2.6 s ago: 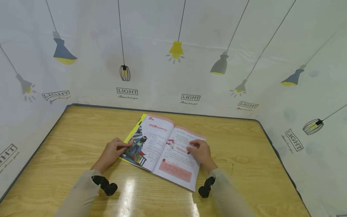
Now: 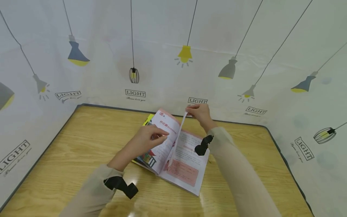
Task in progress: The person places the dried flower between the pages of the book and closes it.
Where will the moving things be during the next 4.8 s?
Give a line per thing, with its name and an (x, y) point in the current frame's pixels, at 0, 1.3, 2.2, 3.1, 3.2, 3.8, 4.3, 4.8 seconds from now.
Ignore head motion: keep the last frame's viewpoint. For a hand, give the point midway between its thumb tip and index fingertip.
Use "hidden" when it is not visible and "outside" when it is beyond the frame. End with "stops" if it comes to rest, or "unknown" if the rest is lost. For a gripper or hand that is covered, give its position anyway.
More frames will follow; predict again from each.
left hand: (167, 135) (146, 139) (141, 145) stops
right hand: (186, 109) (190, 111) (234, 148) (237, 169) stops

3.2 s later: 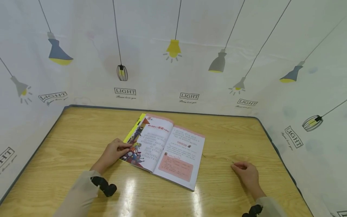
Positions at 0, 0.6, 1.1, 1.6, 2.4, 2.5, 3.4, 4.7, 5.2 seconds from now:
small thin-stemmed dried flower: (233, 164) (231, 164) (231, 163) (230, 164) (224, 155) (220, 154) (182, 143) (169, 142) (171, 144)
right hand: (231, 162) (232, 164) (231, 162) (230, 164) (223, 155) (220, 153) (186, 143) (171, 141) (176, 140)

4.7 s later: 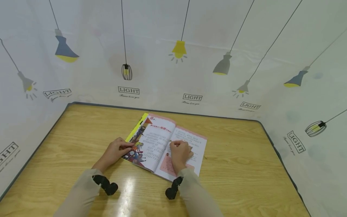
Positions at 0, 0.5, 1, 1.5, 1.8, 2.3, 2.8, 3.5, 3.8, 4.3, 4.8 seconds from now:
yellow-covered illustrated book: (165, 149) (165, 149) (165, 149) (165, 149) (165, 149) (165, 150) (165, 150) (167, 149) (170, 150) (181, 155) (183, 154)
left hand: (135, 145) (137, 146) (128, 148) (126, 151) (129, 151) (127, 152) (126, 150) (133, 141) (142, 141) (162, 149) (174, 155)
right hand: (173, 142) (179, 140) (197, 140) (202, 140) (202, 140) (202, 140) (202, 140) (202, 140) (202, 140) (200, 134) (193, 116)

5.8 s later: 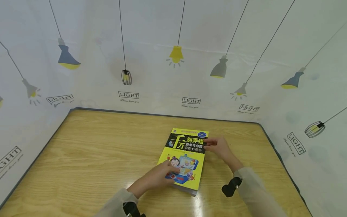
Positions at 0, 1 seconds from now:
left hand: (178, 173) (170, 170)
right hand: (203, 142) (201, 149)

